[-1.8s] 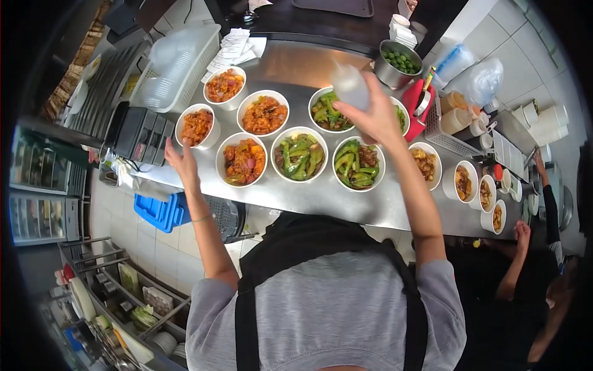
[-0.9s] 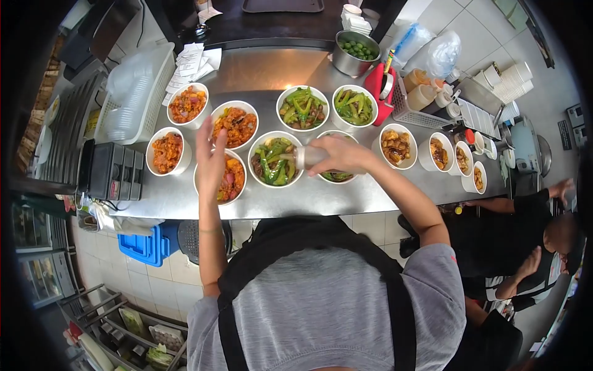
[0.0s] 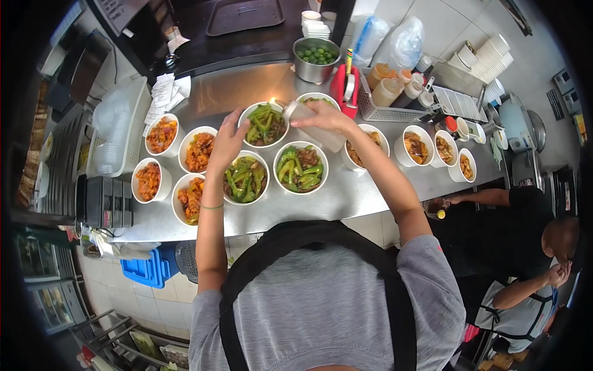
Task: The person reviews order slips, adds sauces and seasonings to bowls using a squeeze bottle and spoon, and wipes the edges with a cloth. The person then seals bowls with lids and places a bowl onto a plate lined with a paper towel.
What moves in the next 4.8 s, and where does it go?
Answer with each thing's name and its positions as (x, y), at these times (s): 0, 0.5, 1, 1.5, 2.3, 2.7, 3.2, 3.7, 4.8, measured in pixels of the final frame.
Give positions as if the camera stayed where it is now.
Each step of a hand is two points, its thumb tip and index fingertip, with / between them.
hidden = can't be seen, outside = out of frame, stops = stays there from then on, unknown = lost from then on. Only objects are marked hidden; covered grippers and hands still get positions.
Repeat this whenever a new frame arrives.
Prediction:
translucent seasoning shaker bottle: (316, 126) (360, 111) (353, 166) (356, 170) (408, 166) (452, 166) (462, 169) (484, 188) (397, 97)
left hand: (246, 123)/(240, 110) (266, 146)/(261, 129) (265, 153)/(262, 135) (277, 150)/(276, 132) (317, 147)/(318, 130) (346, 143)/(348, 128) (368, 140)/(370, 125) (371, 140)/(373, 125) (428, 211)/(434, 200)
right hand: (299, 129)/(303, 116) (344, 125)/(346, 112) (338, 175)/(339, 164) (349, 173)/(354, 154) (405, 160)/(413, 148) (438, 159)/(442, 157) (456, 167)/(464, 158) (474, 177)/(482, 176) (423, 106)/(433, 94)

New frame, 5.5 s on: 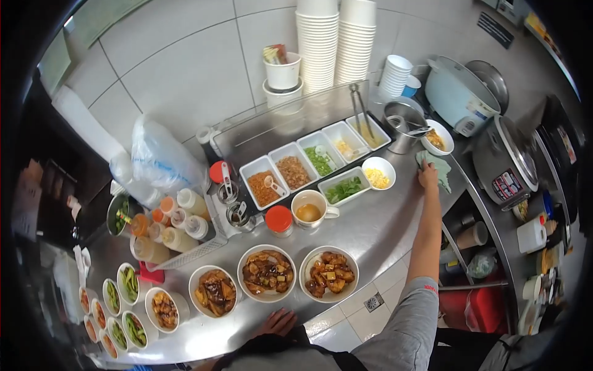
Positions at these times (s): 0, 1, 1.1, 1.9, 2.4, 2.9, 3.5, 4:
light green cloth: (435, 169) outside outside (123, 364) (117, 356) (114, 356) (116, 360) (114, 366)
left hand: (296, 342)/(293, 319) outside outside (98, 347)/(99, 346) (103, 347)/(103, 346) (102, 348)/(103, 348) (107, 353)/(109, 351) (119, 370)/(119, 364)
right hand: (419, 173)/(423, 161) outside outside (119, 351)/(120, 352) (102, 338)/(101, 335) (103, 342)/(100, 340) (115, 353)/(114, 351) (107, 353)/(107, 351)

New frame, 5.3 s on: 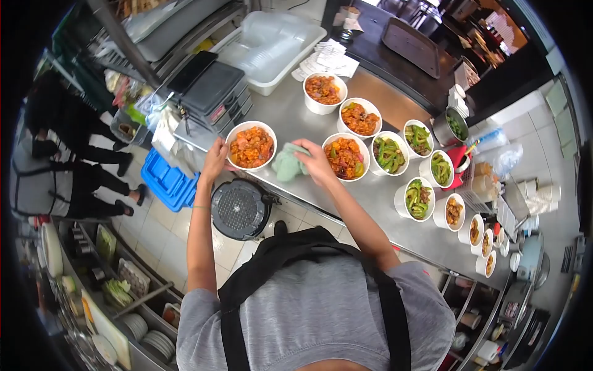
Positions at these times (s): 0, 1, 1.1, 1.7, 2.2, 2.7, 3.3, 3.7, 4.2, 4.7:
light green cloth: (290, 162) (380, 88) (381, 87) (383, 90) (387, 95) (374, 107) (359, 104) (339, 108) (371, 109) (390, 193)
white paper bowl of orange stir-fry: (345, 158) (345, 158) (345, 158) (345, 158) (345, 158) (345, 158) (345, 158) (345, 158) (322, 125) (301, 110)
white paper bowl of orange stir-fry: (324, 90) (360, 83) (359, 83) (360, 81) (367, 76) stops
white paper bowl of orange stir-fry: (360, 119) (360, 119) (360, 119) (360, 119) (360, 119) (347, 107) (332, 102) (325, 83) (322, 78) (322, 78)
left hand: (228, 145)/(227, 145) (344, 70)/(342, 70) (345, 69)/(342, 70) (345, 73)/(340, 75) (355, 86)/(354, 89) (335, 88)/(331, 88) (313, 96)/(310, 98) (339, 107)/(335, 109) (312, 109)/(308, 104) (373, 160)/(371, 157)
right hand: (295, 154)/(291, 144) (366, 69)/(363, 65) (369, 69)/(365, 66) (384, 84)/(379, 79) (389, 90)/(387, 86) (372, 100)/(366, 96) (356, 98)/(352, 93) (343, 99)/(342, 94) (381, 98)/(379, 91) (410, 186)/(410, 180)

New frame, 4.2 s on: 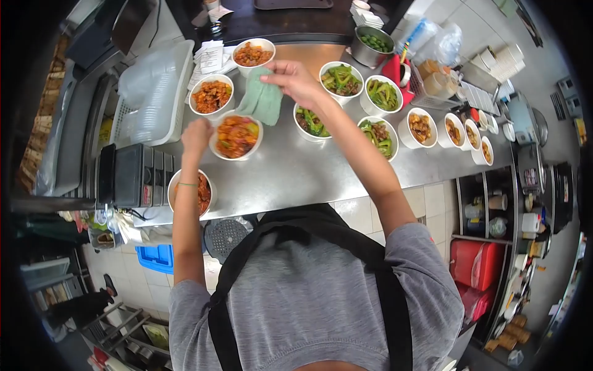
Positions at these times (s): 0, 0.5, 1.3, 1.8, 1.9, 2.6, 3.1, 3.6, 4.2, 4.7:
light green cloth: (261, 97) (331, 170) (276, 128) (317, 143) (316, 139) (317, 144) (318, 141) (323, 174) (385, 199) (391, 153)
white paper bowl of orange stir-fry: (236, 136) (213, 140) stops
white paper bowl of green vegetables and beef: (313, 121) (313, 121) (280, 154) (288, 151) (286, 147) (283, 153) (278, 144) (288, 129) (254, 122) (254, 122)
white paper bowl of green vegetables and beef: (377, 138) (377, 138) (377, 138) (377, 138) (377, 138) (377, 138) (377, 138) (377, 138) (377, 138) (361, 146)
left hand: (217, 129)/(211, 126) (301, 139)/(298, 135) (264, 133)/(262, 133) (270, 135)/(267, 137) (263, 140)/(262, 142) (268, 133)/(263, 133) (263, 121)/(264, 121) (294, 138)/(290, 116) (358, 157)/(354, 154) (342, 136)/(339, 135)
right hand: (263, 80)/(259, 73) (347, 151)/(345, 143) (283, 125)/(273, 125) (299, 123)/(289, 127) (310, 122)/(299, 126) (303, 129)/(290, 132) (304, 124)/(297, 125) (335, 166)/(323, 163) (397, 197)/(400, 194) (392, 139)/(390, 130)

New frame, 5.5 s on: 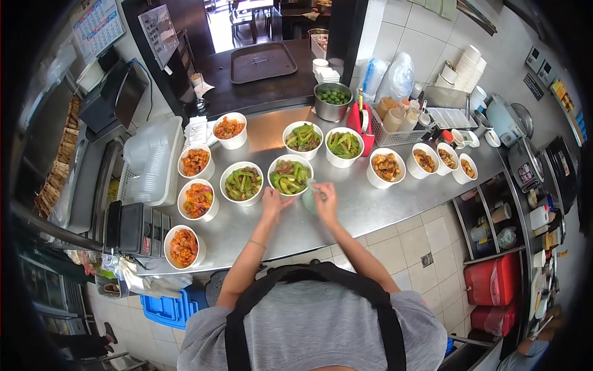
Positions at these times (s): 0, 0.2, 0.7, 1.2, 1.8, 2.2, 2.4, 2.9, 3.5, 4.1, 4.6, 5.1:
light green cloth: (310, 198) (294, 202) (295, 198) (291, 213) (360, 226) (341, 168) (344, 165) (352, 176) (358, 200) (367, 213) (353, 197) (348, 192)
white paper bowl of green vegetables and beef: (290, 176) (276, 179) stops
white paper bowl of green vegetables and beef: (303, 138) (303, 138) (303, 138) (303, 138) (303, 138) (302, 149) (313, 163) (315, 165) (291, 138) stops
white paper bowl of green vegetables and beef: (344, 144) (344, 144) (344, 144) (344, 144) (344, 144) (344, 144) (344, 144) (344, 144) (344, 144) (342, 178) (337, 213) (338, 213)
left hand: (278, 188)/(280, 189) (277, 198)/(279, 199) (267, 194)/(270, 196) (272, 200)/(275, 203) (286, 146)/(283, 143) (284, 145)/(285, 142) (300, 148)/(303, 144) (305, 149)/(310, 145) (319, 131)/(318, 134) (323, 173)/(321, 172) (324, 194)/(317, 195) (324, 195)/(317, 195)
right hand: (315, 194)/(313, 186) (299, 196)/(298, 187) (304, 192)/(295, 186) (304, 200)/(300, 193) (356, 219)/(347, 216) (343, 157)/(338, 145) (342, 154)/(338, 144) (350, 166)/(343, 163) (364, 185)/(367, 188) (374, 200)/(375, 192) (357, 195)/(351, 196) (357, 192)/(349, 192)

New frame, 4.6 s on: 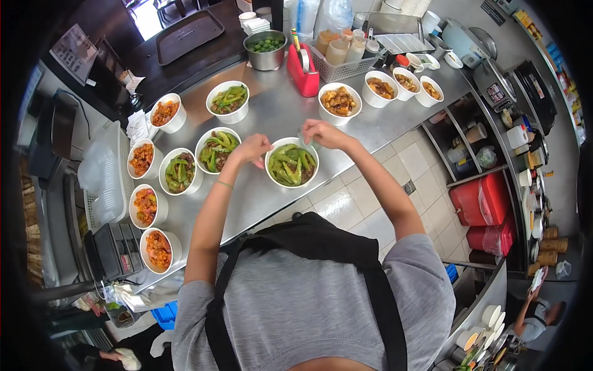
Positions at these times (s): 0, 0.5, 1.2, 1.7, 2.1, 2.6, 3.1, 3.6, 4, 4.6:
light green cloth: (307, 143) (300, 139) (315, 140) (300, 156) (312, 144) (327, 140) (310, 147) (312, 149) (307, 146) (306, 154)
white paper bowl of green vegetables and beef: (292, 164) (298, 166) (289, 148) (280, 129) (330, 121) (360, 112) (344, 111) (330, 113) (318, 112) (321, 90)
left hand: (274, 147)/(268, 150) (274, 148)/(267, 150) (262, 144)/(262, 147) (261, 147)/(259, 149) (274, 144)/(274, 149) (283, 137)/(286, 141) (278, 140)/(283, 139) (272, 142)/(273, 144) (274, 145)/(277, 146) (278, 133)/(277, 136)
right hand: (311, 139)/(304, 142) (311, 135)/(301, 137) (316, 133)/(305, 133) (307, 142)/(301, 136) (312, 142)/(312, 134) (331, 133)/(332, 126) (314, 142)/(318, 135) (319, 138)/(321, 142) (311, 136)/(310, 132) (306, 146)/(306, 141)

